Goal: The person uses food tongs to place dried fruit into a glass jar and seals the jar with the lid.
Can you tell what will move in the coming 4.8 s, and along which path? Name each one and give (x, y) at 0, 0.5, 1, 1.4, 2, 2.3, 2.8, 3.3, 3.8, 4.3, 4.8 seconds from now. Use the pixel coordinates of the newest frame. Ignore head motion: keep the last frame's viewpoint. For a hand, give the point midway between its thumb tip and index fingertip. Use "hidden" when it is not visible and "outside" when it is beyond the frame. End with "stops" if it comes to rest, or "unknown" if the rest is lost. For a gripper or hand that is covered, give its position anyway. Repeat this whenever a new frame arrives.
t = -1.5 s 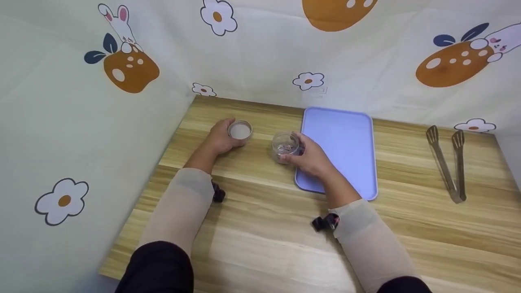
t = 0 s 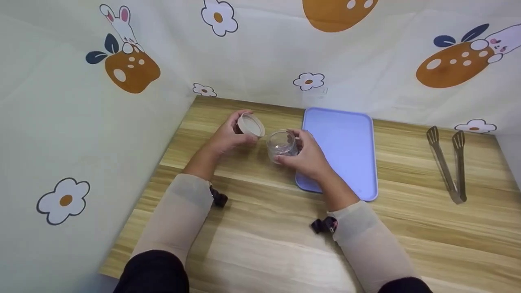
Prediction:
clear glass jar: (282, 146) (287, 139) (291, 138) (292, 138) (294, 138) stops
round beige jar lid: (251, 125) (259, 123) (274, 128) (277, 129) (280, 130) (280, 131) (279, 133) stops
left hand: (251, 127) (259, 126) (273, 130) (276, 130) (280, 132) (280, 133) (280, 135) (286, 130) (284, 134) (287, 130) (287, 136)

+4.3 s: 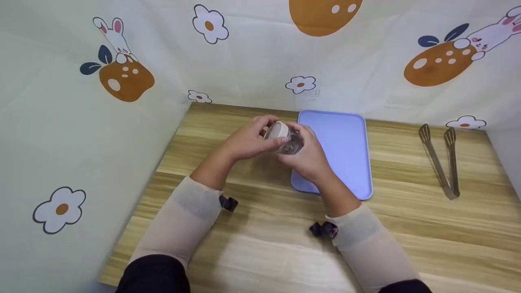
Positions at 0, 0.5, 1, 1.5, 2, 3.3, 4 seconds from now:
clear glass jar: (290, 141) (289, 142) (291, 141) (291, 140) (293, 139) (279, 152) (279, 156)
round beige jar lid: (277, 133) (276, 136) (278, 134) (278, 135) (280, 132) (278, 140) (278, 145)
left hand: (280, 132) (280, 139) (280, 132) (281, 139) (278, 132) (273, 144) (273, 149)

